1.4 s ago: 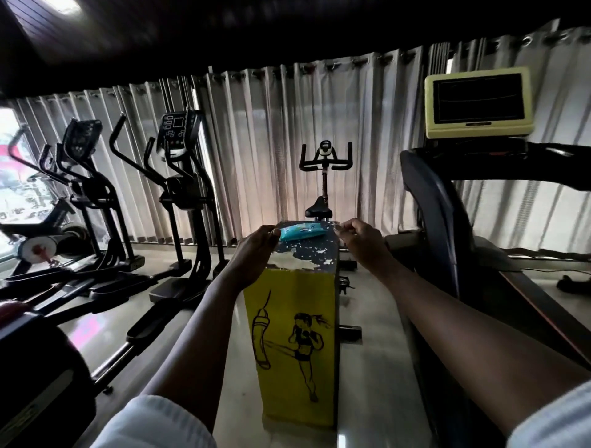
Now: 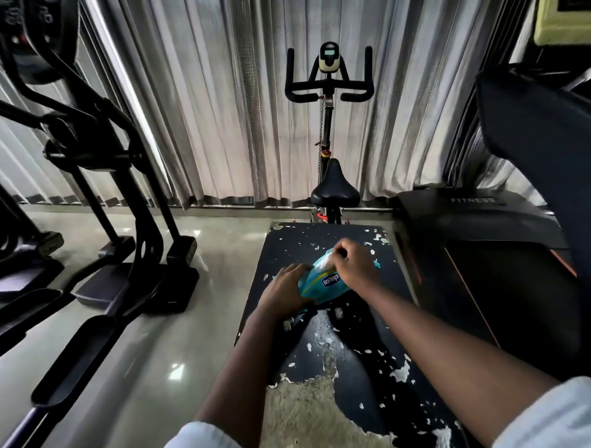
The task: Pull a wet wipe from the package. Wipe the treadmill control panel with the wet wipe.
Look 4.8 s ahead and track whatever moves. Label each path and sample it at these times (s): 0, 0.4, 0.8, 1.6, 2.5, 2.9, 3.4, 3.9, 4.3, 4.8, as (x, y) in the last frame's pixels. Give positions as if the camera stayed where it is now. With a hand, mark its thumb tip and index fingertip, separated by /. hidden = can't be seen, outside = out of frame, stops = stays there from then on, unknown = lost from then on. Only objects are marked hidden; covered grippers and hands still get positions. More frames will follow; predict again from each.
white wet wipe: hidden (341, 240) (380, 297) hidden hidden hidden outside outside outside outside
left hand: (317, 303)/(312, 267) (322, 305)/(308, 259) (357, 297)/(355, 296) unknown
right hand: (333, 258)/(334, 260) (360, 231)/(362, 236) (403, 275)/(403, 283) unknown

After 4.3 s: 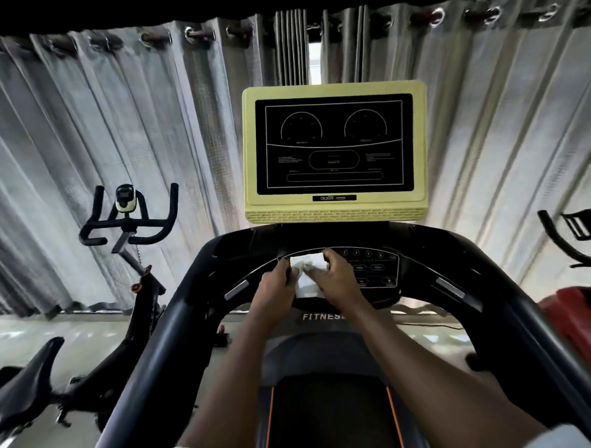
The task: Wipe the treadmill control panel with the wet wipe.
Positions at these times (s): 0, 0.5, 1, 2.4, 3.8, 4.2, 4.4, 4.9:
white wet wipe: (308, 273) (305, 245) (287, 267) (316, 249) (352, 247) (369, 250) (375, 251) (390, 268)
left hand: (296, 268)/(289, 279) (273, 281)/(271, 261) (271, 277)/(269, 272) stops
right hand: (306, 265)/(320, 270) (311, 254)/(307, 236) (285, 286)/(281, 257) (308, 261)/(314, 242) (344, 257)/(352, 240) (358, 260)/(369, 243) (365, 261)/(374, 245) (376, 280)/(392, 263)

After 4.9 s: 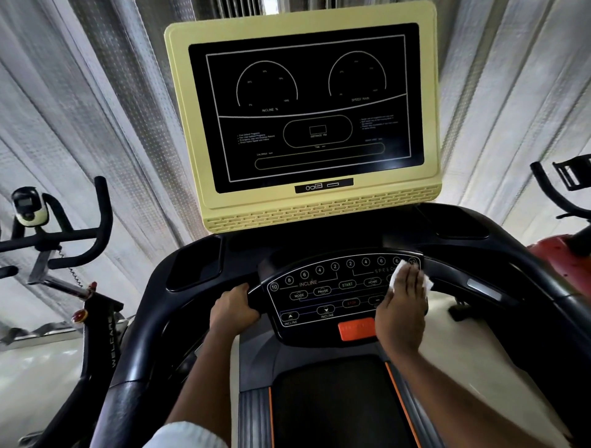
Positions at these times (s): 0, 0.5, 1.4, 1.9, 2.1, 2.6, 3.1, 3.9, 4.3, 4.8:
white wet wipe: (409, 276) (409, 283) (349, 298) (338, 278) (308, 309) (284, 305) (304, 335) (354, 318) (374, 314) (428, 293)
right hand: (393, 293)/(411, 269) (393, 295)/(412, 274) (338, 320)/(348, 287) (325, 303)/(334, 269) (301, 335)/(302, 297) (278, 330)/(275, 293) (299, 361)/(294, 321) (339, 338)/(351, 307) (358, 327)/(372, 302) (415, 303)/(431, 294)

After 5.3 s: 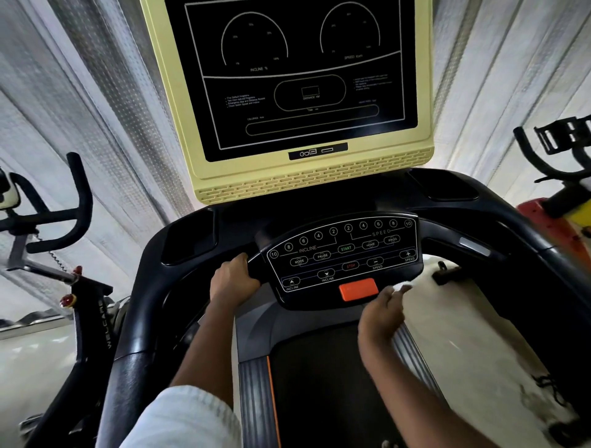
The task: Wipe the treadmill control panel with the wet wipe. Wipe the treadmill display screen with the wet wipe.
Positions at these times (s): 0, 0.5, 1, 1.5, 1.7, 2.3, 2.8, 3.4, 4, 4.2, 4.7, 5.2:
white wet wipe: (400, 288) (311, 314) (292, 293) (278, 229) (280, 229) (285, 227) (327, 212) (388, 203) (315, 131) (264, 81) (195, 16) (181, 10)
left hand: (255, 279)/(247, 273) (260, 276)/(252, 271) (248, 286)/(252, 265) (261, 277)/(255, 261) (261, 281)/(255, 266) (262, 284)/(255, 271) (263, 282)/(254, 273) (264, 280)/(253, 273) (242, 176)/(233, 162) (203, 111)/(196, 99) (160, 14)/outside (146, 17)/(165, 30)
right hand: (392, 287)/(388, 288) (322, 312)/(314, 318) (300, 315)/(283, 283) (258, 242)/(272, 237) (268, 234)/(283, 235) (278, 234)/(288, 225) (316, 213)/(323, 214) (375, 204)/(389, 211) (310, 109)/(313, 127) (257, 58)/(257, 64) (187, 35)/(171, 11) (175, 31)/outside

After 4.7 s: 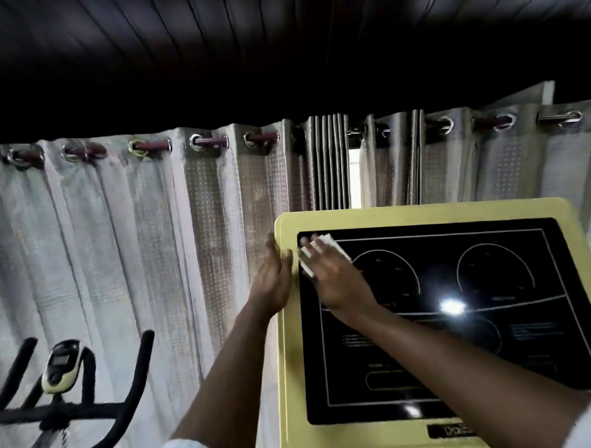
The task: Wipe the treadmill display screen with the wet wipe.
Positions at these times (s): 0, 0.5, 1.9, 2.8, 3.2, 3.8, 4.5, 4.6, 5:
white wet wipe: (323, 254) (310, 247) (374, 240) (432, 241) (458, 236) (523, 230) (549, 228) (550, 244) (564, 259)
left hand: (291, 252)/(277, 233) (277, 254)/(287, 258) (275, 259)/(281, 269) (277, 258)/(283, 272) (277, 258)/(282, 271) (276, 259)/(279, 270) (295, 248)/(276, 236) (327, 224)/(310, 204) (387, 210)/(382, 209)
right hand: (312, 271)/(301, 248) (300, 265)/(294, 239) (370, 254)/(361, 230) (426, 253)/(421, 227) (451, 249)/(448, 224) (507, 235)/(517, 217) (535, 235)/(542, 215) (532, 250)/(540, 228) (545, 268)/(552, 246)

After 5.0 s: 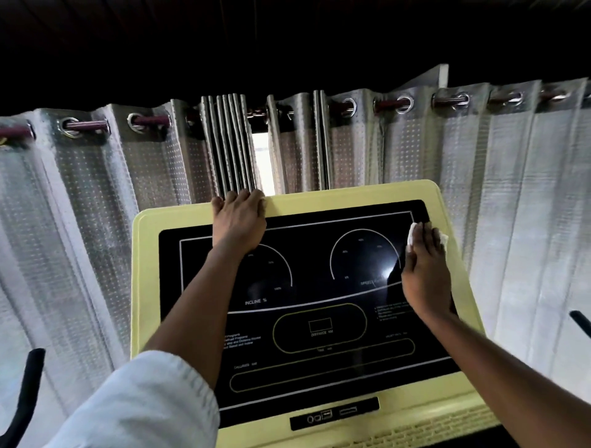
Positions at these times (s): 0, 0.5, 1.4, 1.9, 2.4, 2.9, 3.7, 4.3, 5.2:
white wet wipe: (426, 239) (430, 232) (412, 216) (367, 251) (329, 263) (338, 224) (286, 237) (227, 253) (184, 245)
left hand: (262, 200)/(262, 199) (262, 201)/(261, 198) (261, 201)/(262, 198) (262, 200)/(262, 199) (262, 201)/(261, 199) (179, 215)/(178, 204) (129, 252)/(149, 274) (131, 262)/(145, 263) (130, 295)/(140, 289)
right hand: (411, 248)/(419, 227) (416, 242)/(422, 220) (398, 223)/(409, 203) (356, 264)/(362, 238) (321, 283)/(311, 254) (331, 239)/(330, 212) (275, 253)/(274, 224) (232, 274)/(207, 251) (172, 263)/(165, 235)

